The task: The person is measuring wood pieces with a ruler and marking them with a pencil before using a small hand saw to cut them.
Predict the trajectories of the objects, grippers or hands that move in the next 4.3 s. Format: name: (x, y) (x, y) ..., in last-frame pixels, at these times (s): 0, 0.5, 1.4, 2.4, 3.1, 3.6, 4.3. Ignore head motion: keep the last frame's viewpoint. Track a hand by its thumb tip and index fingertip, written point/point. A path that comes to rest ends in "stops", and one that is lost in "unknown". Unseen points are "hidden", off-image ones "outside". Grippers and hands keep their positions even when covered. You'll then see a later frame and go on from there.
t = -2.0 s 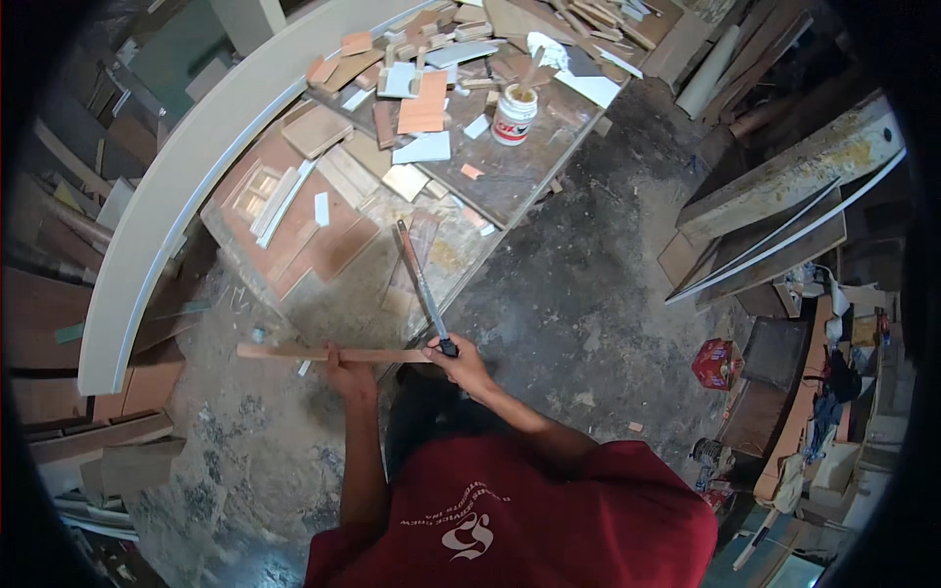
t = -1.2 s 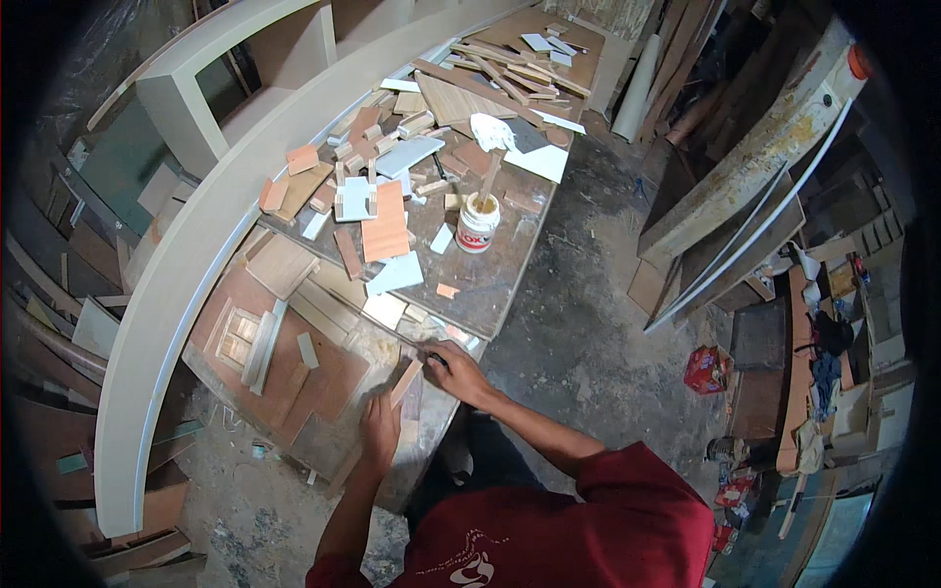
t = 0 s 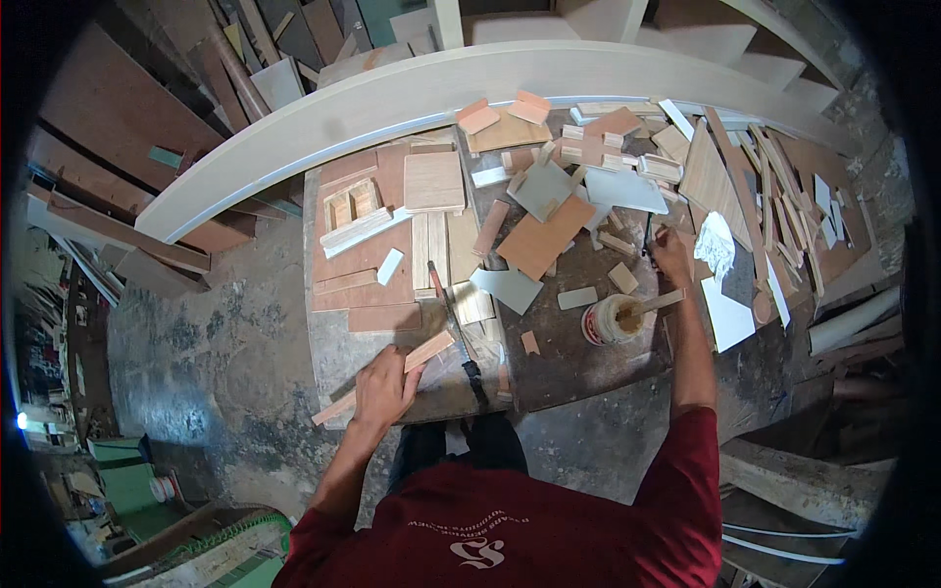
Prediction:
long thin wooden strip: (385, 378) (360, 392) (375, 373) (371, 369) (308, 364) (318, 383) (362, 383)
small hand saw with black handle: (457, 331) (457, 331) (457, 331) (466, 330) (421, 418) (415, 360) (389, 386)
dark green pencil: (647, 234) hidden hidden (352, 375) (295, 368) (299, 388) (351, 384)
left hand: (426, 367)/(412, 359) (382, 377)/(372, 365) (412, 368)/(405, 352) (366, 385)/(366, 369) (298, 375)/(297, 365) (301, 391)/(301, 381) (355, 394)/(356, 381)
right hand: (654, 243)/(664, 235) (642, 247)/(651, 238) (574, 431)/(573, 425) (491, 385)/(504, 378) (456, 459)/(460, 449) (460, 399)/(464, 384) (412, 434)/(415, 417)

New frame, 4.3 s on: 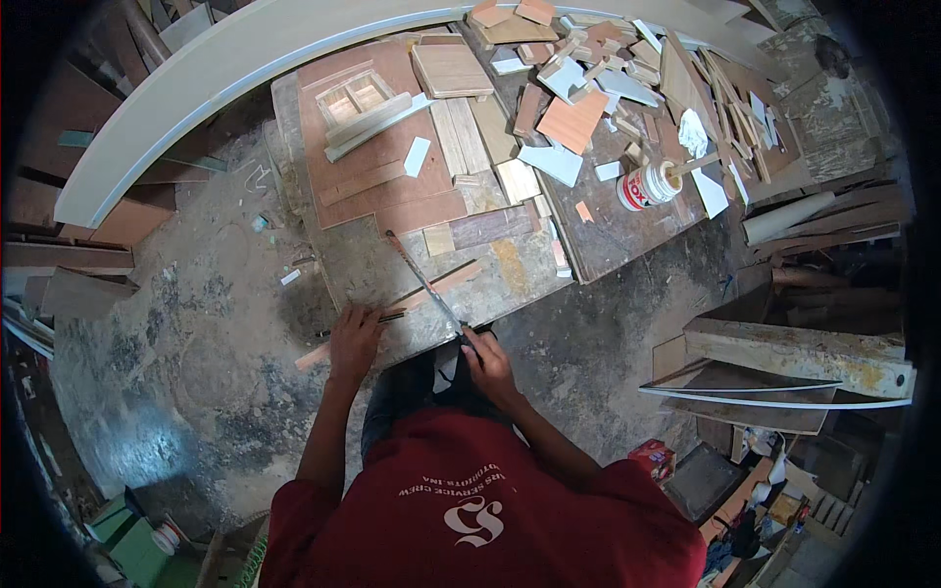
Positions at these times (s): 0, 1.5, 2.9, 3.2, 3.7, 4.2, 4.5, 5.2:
long thin wooden strip: (388, 313) (363, 327) stops
small hand saw with black handle: (438, 298) (416, 305) stops
dark green pencil: (375, 319) (388, 310) (390, 310) (391, 308) (390, 308) (390, 307) (390, 305) (504, 262)
left hand: (383, 330)/(380, 313) (403, 318)/(405, 300) (411, 318)/(412, 300) (418, 314)/(413, 296) (423, 312)/(413, 292) stops
right hand: (468, 350)/(466, 328) (448, 365)/(443, 339) (454, 365)/(449, 336) (455, 365)/(449, 337) (455, 364)/(449, 337) (456, 363)/(454, 333) (457, 325)/(457, 302) (516, 276)/(513, 266)

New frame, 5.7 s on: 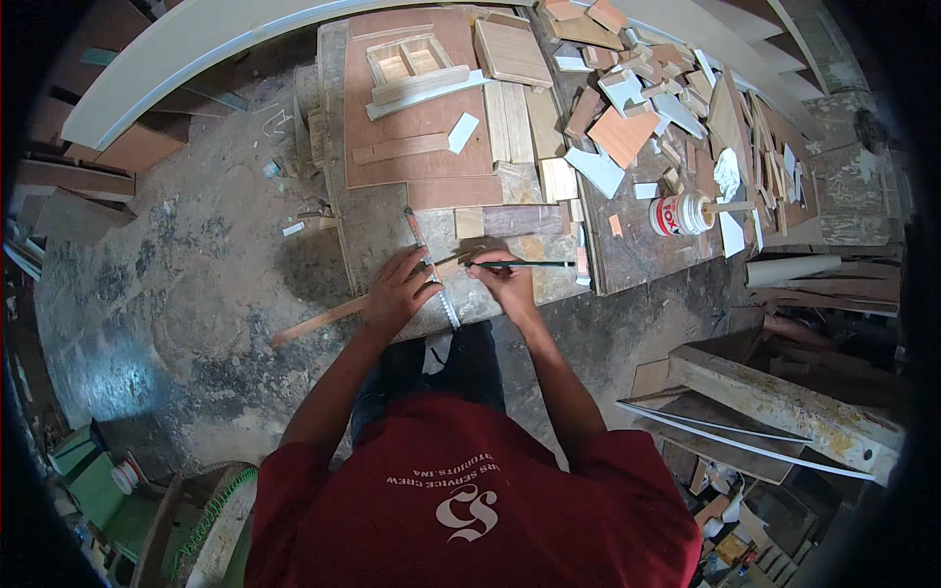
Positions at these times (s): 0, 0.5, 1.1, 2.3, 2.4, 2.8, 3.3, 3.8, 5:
small hand saw with black handle: (438, 282) (436, 281) (435, 282) (438, 280) (437, 281) (436, 281) (436, 299) stops
dark green pencil: (519, 265) (491, 259) (490, 256) (533, 257) (532, 256) (531, 254) (476, 290) (511, 307) (484, 300)
right hand: (472, 271)/(475, 262) (454, 270)/(453, 263) (451, 269)/(450, 264) (495, 256)/(492, 250) (492, 256)/(490, 249) (488, 254)/(485, 246) (482, 276)/(470, 263) (500, 280)/(503, 270) (474, 284)/(481, 274)

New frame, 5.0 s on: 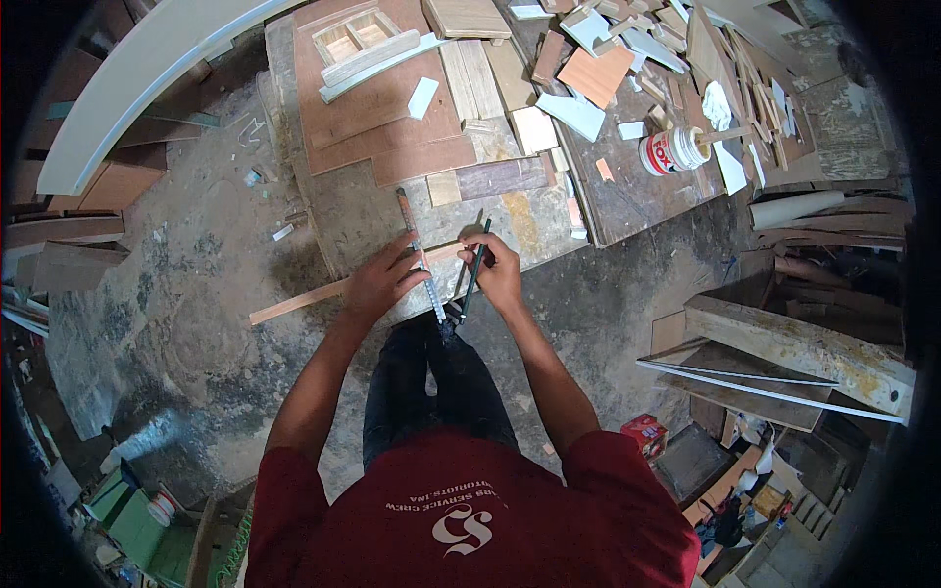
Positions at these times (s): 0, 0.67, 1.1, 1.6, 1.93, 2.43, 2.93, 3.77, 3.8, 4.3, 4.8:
dark green pencil: (475, 270) (502, 280) (487, 278) (480, 269) (480, 269) (479, 269) (478, 269) (477, 282) (477, 282) (475, 281) (490, 288)
right hand: (462, 255)/(468, 244) (472, 252)/(472, 237) (458, 255)/(456, 240) (445, 263)/(440, 251) (443, 263)/(439, 252) (442, 263)/(439, 253) (442, 263)/(439, 253) (441, 274)/(438, 262) (442, 274)/(439, 261) (441, 268)/(438, 257) (452, 276)/(448, 262)

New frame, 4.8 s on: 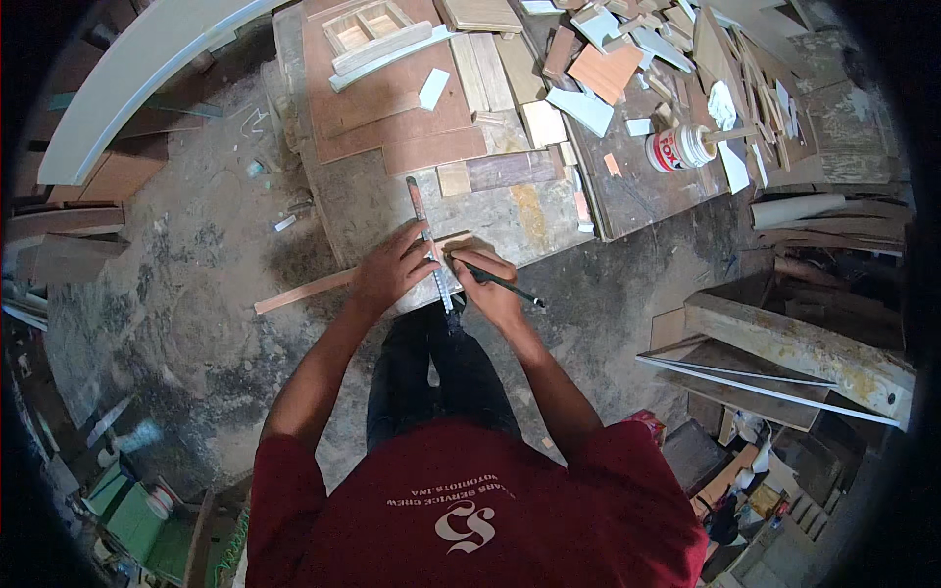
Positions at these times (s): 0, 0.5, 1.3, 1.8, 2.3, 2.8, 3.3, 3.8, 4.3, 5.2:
dark green pencil: (497, 279) (481, 272) (480, 269) (484, 274) (486, 271) (488, 274) (497, 273) (485, 266) (487, 271) (469, 336)
right hand: (459, 267)/(455, 252) (450, 260)/(445, 248) (448, 258)/(446, 246) (452, 268)/(449, 255) (450, 259)/(447, 249) (450, 263)/(446, 252) (454, 263)/(453, 253) (449, 253)/(446, 244) (449, 258)/(447, 249) (453, 296)/(452, 283)

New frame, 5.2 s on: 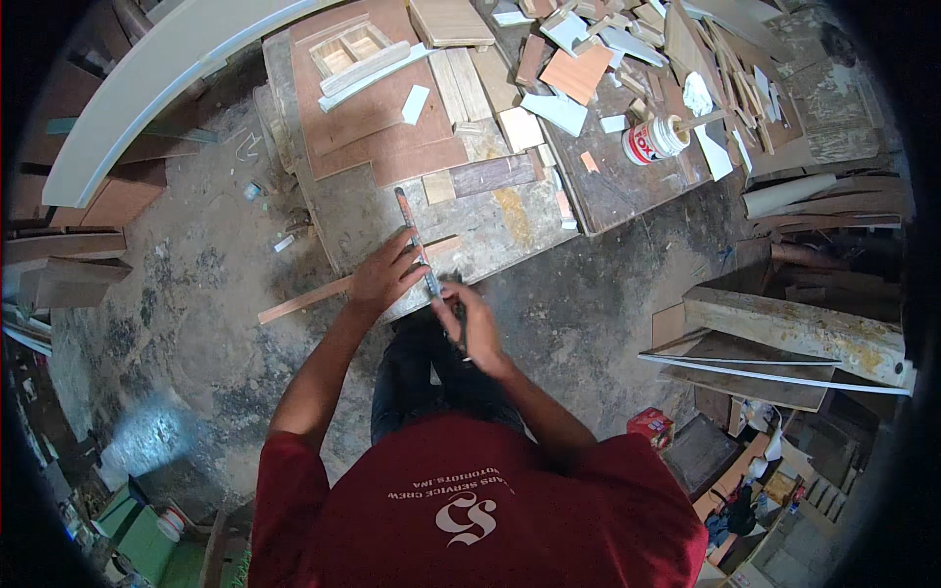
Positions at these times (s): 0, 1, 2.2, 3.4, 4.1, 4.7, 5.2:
long thin wooden strip: (359, 279) (375, 272) (312, 295) (377, 252) (381, 270) (389, 269) (382, 253)
small hand saw with black handle: (426, 269) (521, 246) (510, 144) (518, 341) (396, 341) (421, 389) (415, 355)
dark green pencil: (465, 335) (539, 317) (426, 128) stops
left hand: (427, 275)/(419, 252) (429, 245)/(425, 224) (366, 259)/(360, 244) (412, 295)/(428, 286) (398, 316)/(417, 315) (395, 328)/(414, 336) (396, 307)/(416, 310)
right hand: (448, 298)/(446, 285) (541, 280)/(548, 267) (529, 190)/(522, 173) (433, 392)/(475, 376) (339, 360)/(385, 355) (355, 397)/(396, 406) (349, 377)/(391, 379)

